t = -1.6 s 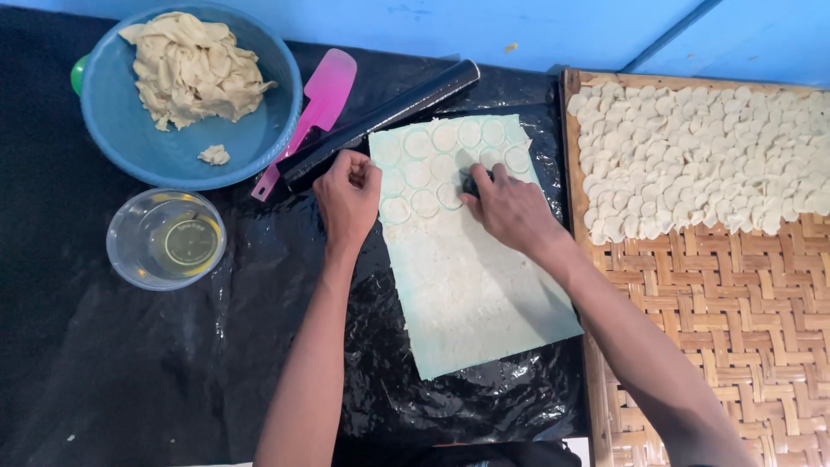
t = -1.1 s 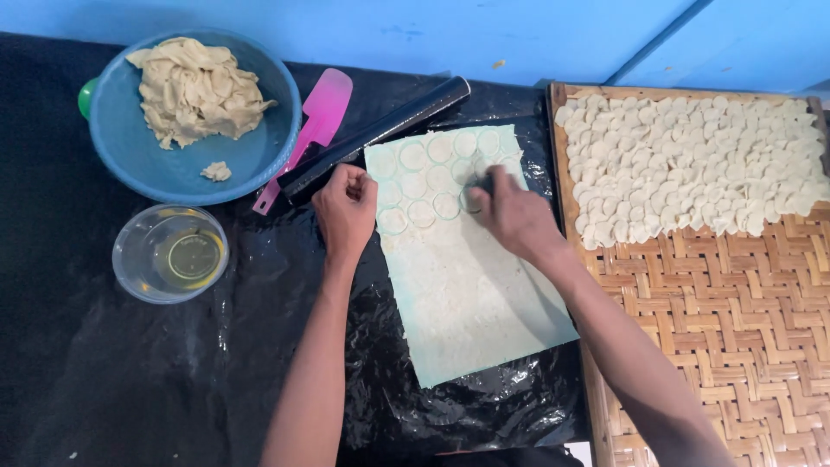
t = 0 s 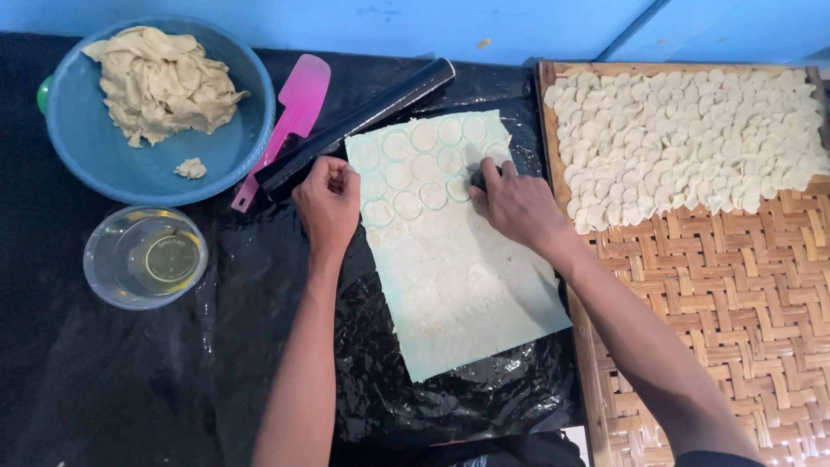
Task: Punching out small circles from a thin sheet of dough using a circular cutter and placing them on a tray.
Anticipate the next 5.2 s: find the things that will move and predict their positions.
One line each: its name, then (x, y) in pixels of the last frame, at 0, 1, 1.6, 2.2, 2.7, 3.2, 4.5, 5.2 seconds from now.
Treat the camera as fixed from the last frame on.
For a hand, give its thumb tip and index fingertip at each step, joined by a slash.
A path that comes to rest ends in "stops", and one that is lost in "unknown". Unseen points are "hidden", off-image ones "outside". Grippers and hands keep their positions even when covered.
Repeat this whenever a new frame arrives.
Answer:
small black circular cutter: (480, 179) (506, 178) (539, 156) (378, 240) (376, 237) (389, 243) (418, 229) (411, 223)
right hand: (468, 191)/(487, 172) (497, 180)/(520, 170) (527, 149)/(547, 158) (366, 256)/(390, 227) (367, 255)/(382, 222) (379, 257)/(398, 227) (407, 245)/(426, 216) (396, 237)/(418, 215)

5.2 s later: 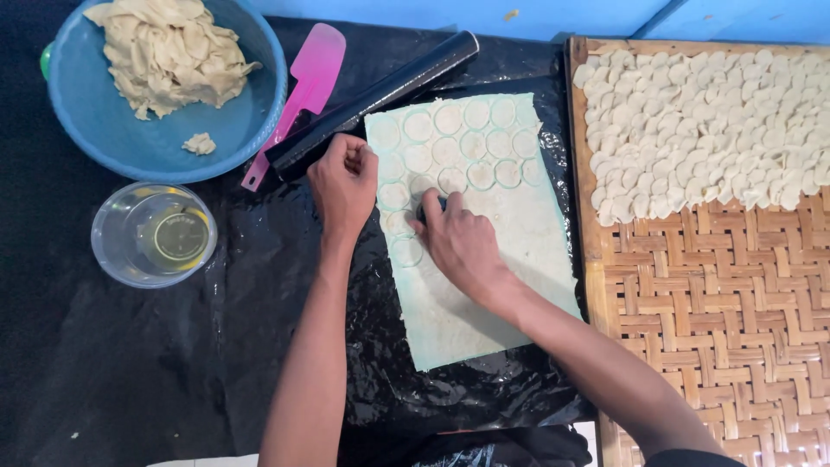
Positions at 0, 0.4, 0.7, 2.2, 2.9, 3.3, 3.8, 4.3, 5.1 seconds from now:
small black circular cutter: (429, 209) (429, 211) (443, 248) (463, 206) (466, 205) (465, 208) (433, 211) (428, 210) (463, 236)
right hand: (413, 223)/(437, 201) (417, 221)/(438, 197) (429, 264)/(447, 234) (447, 216)/(476, 200) (449, 219)/(472, 194) (454, 218)/(474, 196) (420, 226)/(439, 200) (415, 223)/(438, 201) (447, 243)/(475, 235)

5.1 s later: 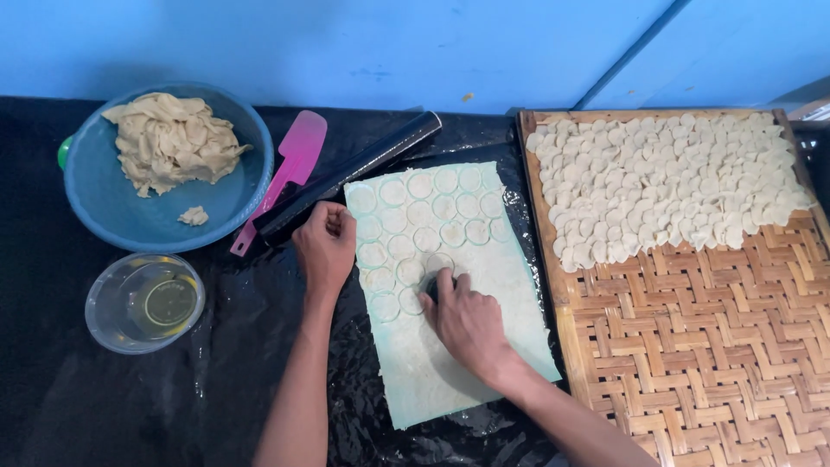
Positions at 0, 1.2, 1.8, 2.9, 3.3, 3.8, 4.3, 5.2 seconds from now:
small black circular cutter: (437, 287) (485, 264) (467, 257) (467, 255) (477, 288) (468, 283) (467, 278) (431, 265)
right hand: (422, 295)/(449, 285) (473, 273)/(496, 252) (456, 268)/(480, 249) (459, 263)/(480, 243) (467, 302)/(488, 279) (452, 291)/(481, 280) (454, 289)/(476, 269) (420, 276)/(447, 261)

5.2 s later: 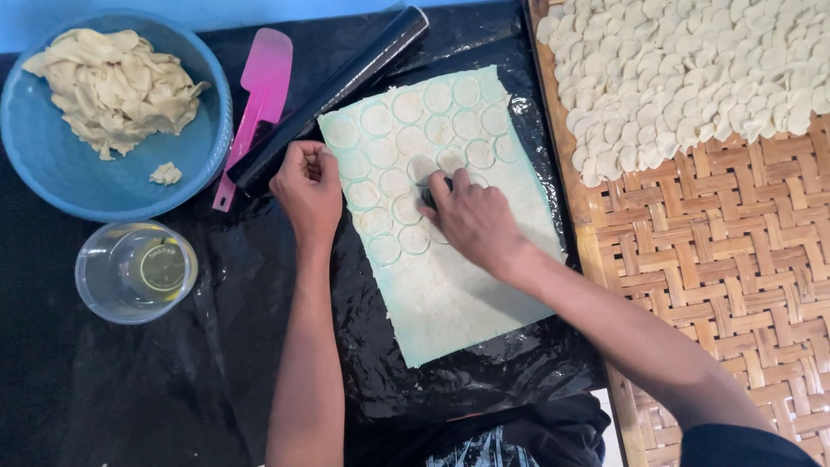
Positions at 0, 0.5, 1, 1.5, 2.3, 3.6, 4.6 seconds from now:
small black circular cutter: (433, 195) (508, 178) (496, 173) (509, 167) (499, 204) (521, 187) (526, 220)
right hand: (421, 208)/(450, 188) (494, 192)/(521, 160) (481, 179)/(512, 170) (498, 173)/(521, 166) (485, 215)/(516, 196) (505, 200)/(536, 184) (512, 229)/(545, 213)

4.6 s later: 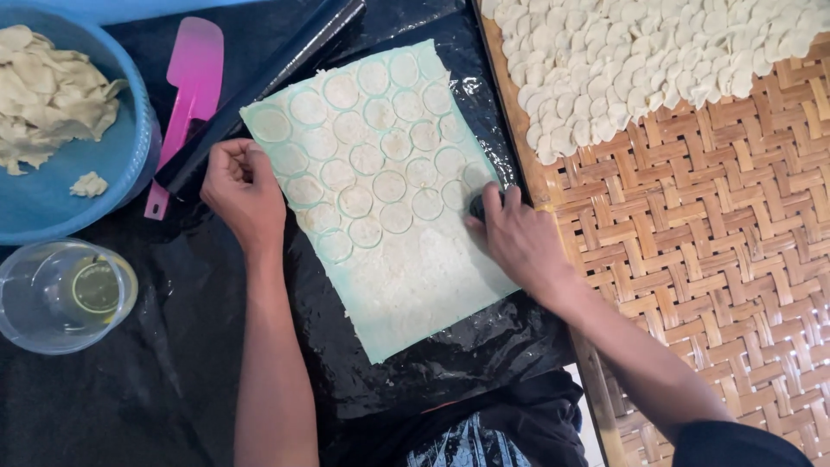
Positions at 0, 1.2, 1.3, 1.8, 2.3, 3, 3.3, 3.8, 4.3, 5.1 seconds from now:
small black circular cutter: (481, 206) (465, 224) (464, 219) (467, 225) (442, 232) (443, 233) (418, 241) (416, 244) (415, 247) (386, 261)
right hand: (467, 216)/(499, 197) (453, 238)/(480, 211) (452, 229)/(482, 202) (452, 236)/(479, 214) (430, 248)/(452, 214) (428, 246)/(456, 220) (404, 254)/(436, 234) (406, 259)/(424, 227) (405, 263)/(425, 232) (378, 277)/(393, 247)

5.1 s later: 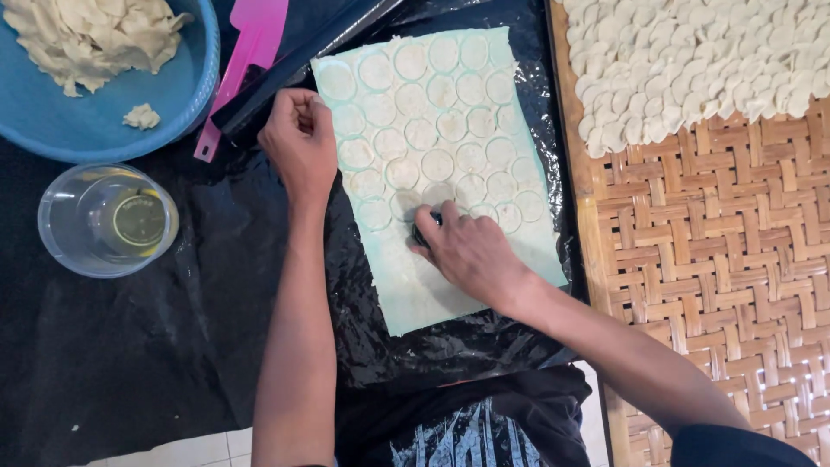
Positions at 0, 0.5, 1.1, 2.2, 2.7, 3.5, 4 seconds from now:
small black circular cutter: (424, 230) (422, 228) (421, 228) (406, 252) (484, 300) (372, 225) (375, 223)
thin rectangular dough sheet on pale green backing: (441, 178) (441, 178) (441, 178) (441, 178) (436, 179) (418, 129) (418, 129)
left hand: (319, 98)/(318, 107) (317, 99)/(318, 107) (318, 96)/(317, 104) (314, 100)/(313, 107) (302, 94)/(319, 93) (305, 96)/(276, 59) (312, 99)/(278, 60)
right hand: (414, 244)/(432, 217) (411, 245)/(430, 212) (407, 244)/(427, 209) (393, 268)/(421, 242) (470, 312)/(498, 288) (361, 243)/(382, 205) (364, 240)/(385, 204)

